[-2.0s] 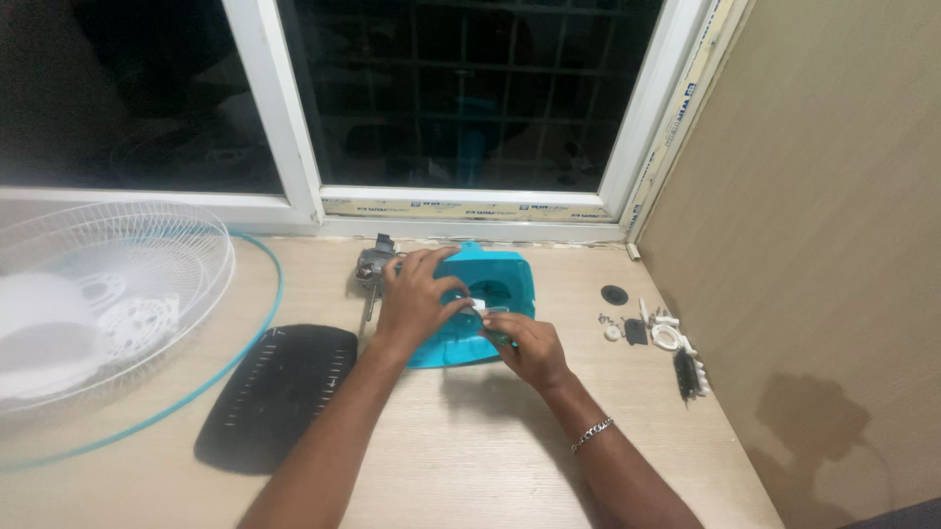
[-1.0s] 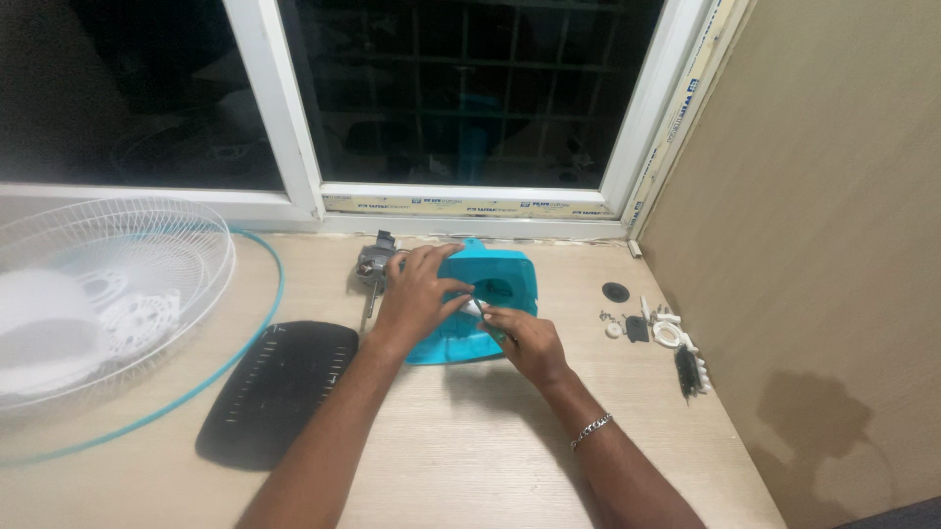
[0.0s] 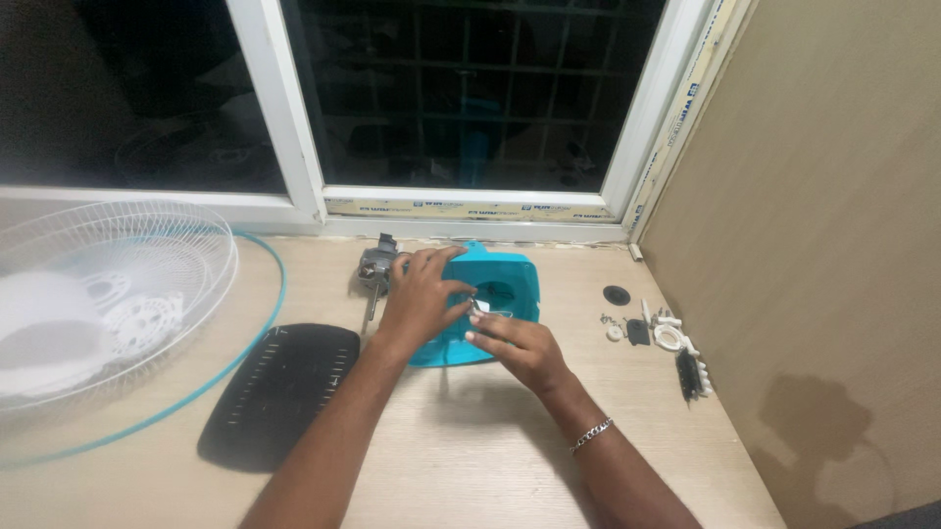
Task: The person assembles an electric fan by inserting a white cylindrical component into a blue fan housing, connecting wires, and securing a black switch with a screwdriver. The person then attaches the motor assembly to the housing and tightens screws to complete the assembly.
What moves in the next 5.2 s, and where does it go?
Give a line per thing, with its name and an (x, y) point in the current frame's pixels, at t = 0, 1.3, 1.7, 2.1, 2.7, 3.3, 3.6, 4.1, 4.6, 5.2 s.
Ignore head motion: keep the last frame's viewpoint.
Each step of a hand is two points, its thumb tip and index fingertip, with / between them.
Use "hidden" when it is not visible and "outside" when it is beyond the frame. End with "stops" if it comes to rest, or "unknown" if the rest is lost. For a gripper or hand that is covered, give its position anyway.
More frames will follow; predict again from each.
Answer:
green-handled screwdriver: (481, 316) (485, 307) (486, 311) (481, 311) (479, 313) (489, 314) (493, 316) (571, 282) (569, 313) (555, 347)
left hand: (469, 311)/(467, 298) (475, 303)/(473, 293) (477, 310)/(476, 300) (476, 308)/(476, 297) (473, 309)/(476, 297) (471, 304)/(472, 293) (470, 304)/(472, 292) (455, 280)/(469, 260) (430, 283)/(411, 263) (416, 282)/(415, 273)
right hand: (479, 338)/(470, 330) (486, 328)/(474, 317) (489, 329)/(479, 321) (483, 344)/(469, 334) (477, 340)/(472, 336) (486, 323)/(497, 325) (481, 321)/(503, 321) (567, 282)/(579, 269) (561, 316)/(568, 292) (654, 325)/(661, 307)

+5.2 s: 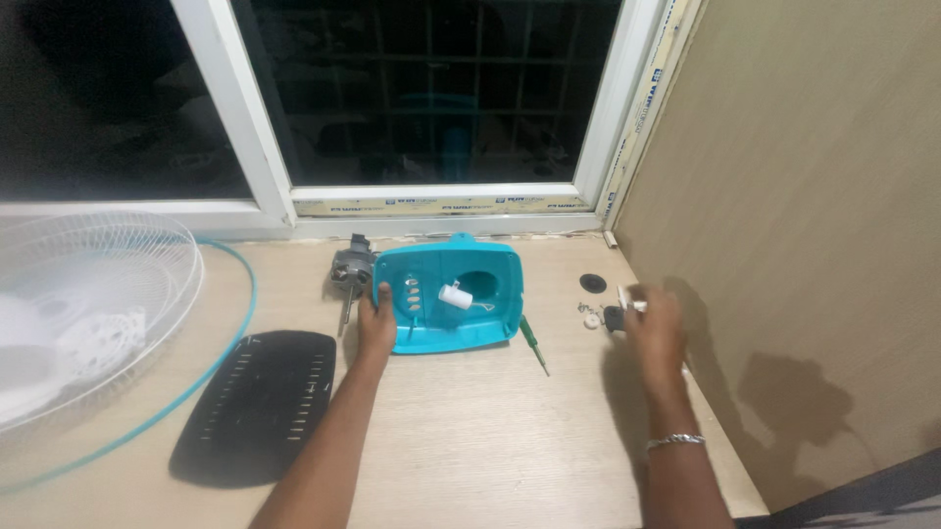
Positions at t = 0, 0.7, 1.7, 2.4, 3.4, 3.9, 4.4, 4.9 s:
black switch block with white buttons: (657, 350) (654, 341) (429, 306) stops
left hand: (386, 284)/(385, 275) (376, 287)/(373, 281) (390, 296)/(396, 282) (430, 316)/(409, 287) stops
right hand: (626, 311)/(632, 293) (643, 346)/(659, 339) (441, 307)/(445, 286) (432, 304)/(440, 287) (441, 333)/(441, 331) (433, 335)/(435, 335) (432, 335)/(436, 334) (443, 303)/(447, 290)

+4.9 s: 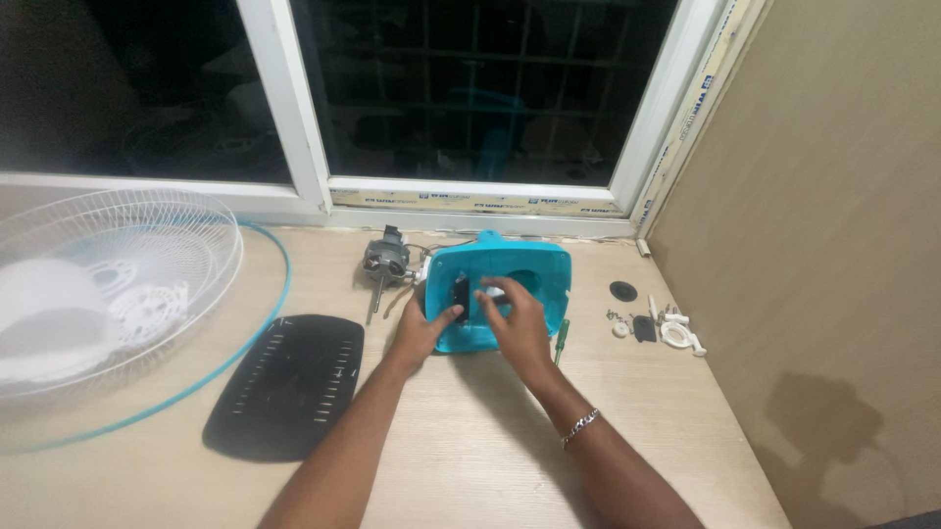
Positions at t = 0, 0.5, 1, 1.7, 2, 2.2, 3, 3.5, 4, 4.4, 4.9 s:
left hand: (460, 309)/(445, 282) (459, 308)/(446, 281) (455, 305)/(427, 268) (374, 278)/(376, 276) (345, 354)/(343, 342) (331, 382)/(329, 361) (334, 342)/(333, 323) (402, 304)/(392, 268) (451, 287)/(441, 262) (454, 284)/(448, 264) (455, 291)/(451, 275)
right hand: (478, 299)/(482, 286) (464, 293)/(464, 272) (474, 304)/(479, 289) (458, 317)/(467, 324) (404, 364)/(414, 352) (375, 383)/(382, 372) (366, 334)/(357, 319) (416, 297)/(409, 286) (472, 282)/(463, 278) stops

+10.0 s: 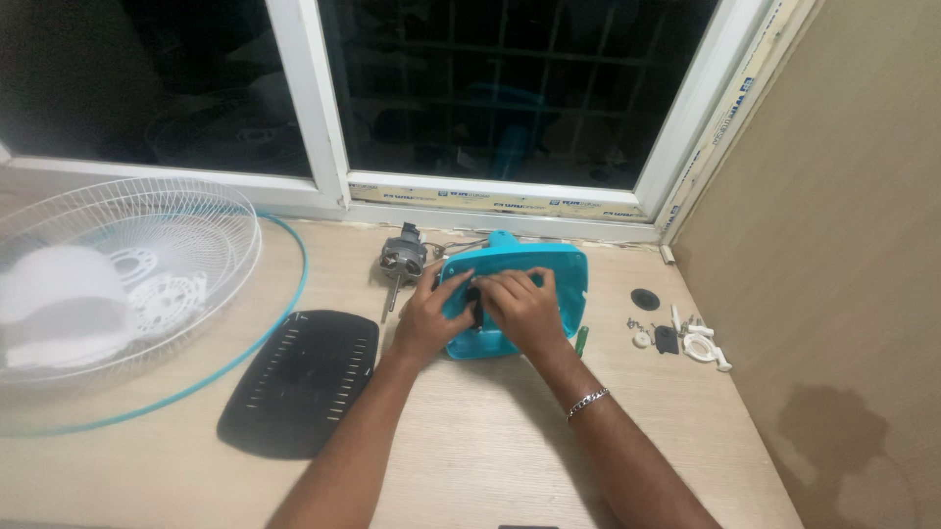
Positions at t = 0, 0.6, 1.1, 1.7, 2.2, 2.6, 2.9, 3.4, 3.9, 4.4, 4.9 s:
green-handled screwdriver: (581, 345) (581, 345) (576, 351) (610, 300) (513, 290) (503, 294) (501, 297) (498, 299) (496, 299) (474, 293) (459, 294)
black switch block with white buttons: (476, 309) (475, 309) (475, 304) (476, 306) (469, 309) (471, 307) (471, 307) (470, 307) (471, 307) (462, 312) (452, 310)
left hand: (475, 308)/(470, 271) (476, 306)/(472, 270) (478, 296)/(477, 275) (480, 295)/(477, 276) (474, 290)/(467, 275) (474, 290)/(473, 272) (474, 291)/(470, 274) (474, 291)/(472, 276) (472, 291)/(471, 276) (461, 292)/(460, 279) (453, 291)/(452, 273)
right hand: (479, 293)/(478, 284) (480, 290)/(497, 284) (578, 318)/(598, 319) (599, 306)/(607, 295) (508, 297)/(517, 279) (494, 307)/(501, 297) (490, 308)/(502, 301) (487, 308)/(505, 295) (482, 308)/(496, 299) (471, 311)/(465, 301) (460, 332)/(451, 326)

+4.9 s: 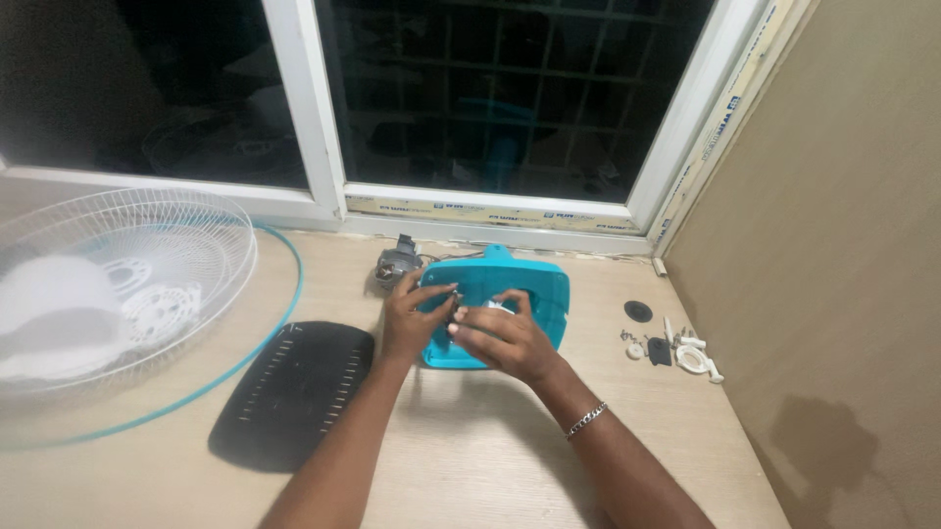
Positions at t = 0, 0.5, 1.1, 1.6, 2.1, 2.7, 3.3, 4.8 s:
green-handled screwdriver: (460, 304) (463, 304) (464, 308) (465, 309) (463, 307) (466, 305) (465, 307) (488, 307)
black switch block with white buttons: (453, 320) (457, 325) hidden hidden hidden (454, 318) (457, 323) (475, 319)
left hand: (454, 301)/(453, 283) (460, 302)/(458, 284) (461, 302)/(461, 287) (462, 302)/(464, 287) (466, 305)/(464, 286) (464, 300)/(461, 284) (463, 302)/(462, 287) (479, 303)/(449, 270)
right hand: (460, 342)/(452, 336) (469, 336)/(459, 328) (465, 340)/(452, 335) (463, 340)/(450, 339) (463, 337)/(455, 329) (464, 335)/(456, 333) (475, 331)/(465, 327) (493, 312)/(503, 319)

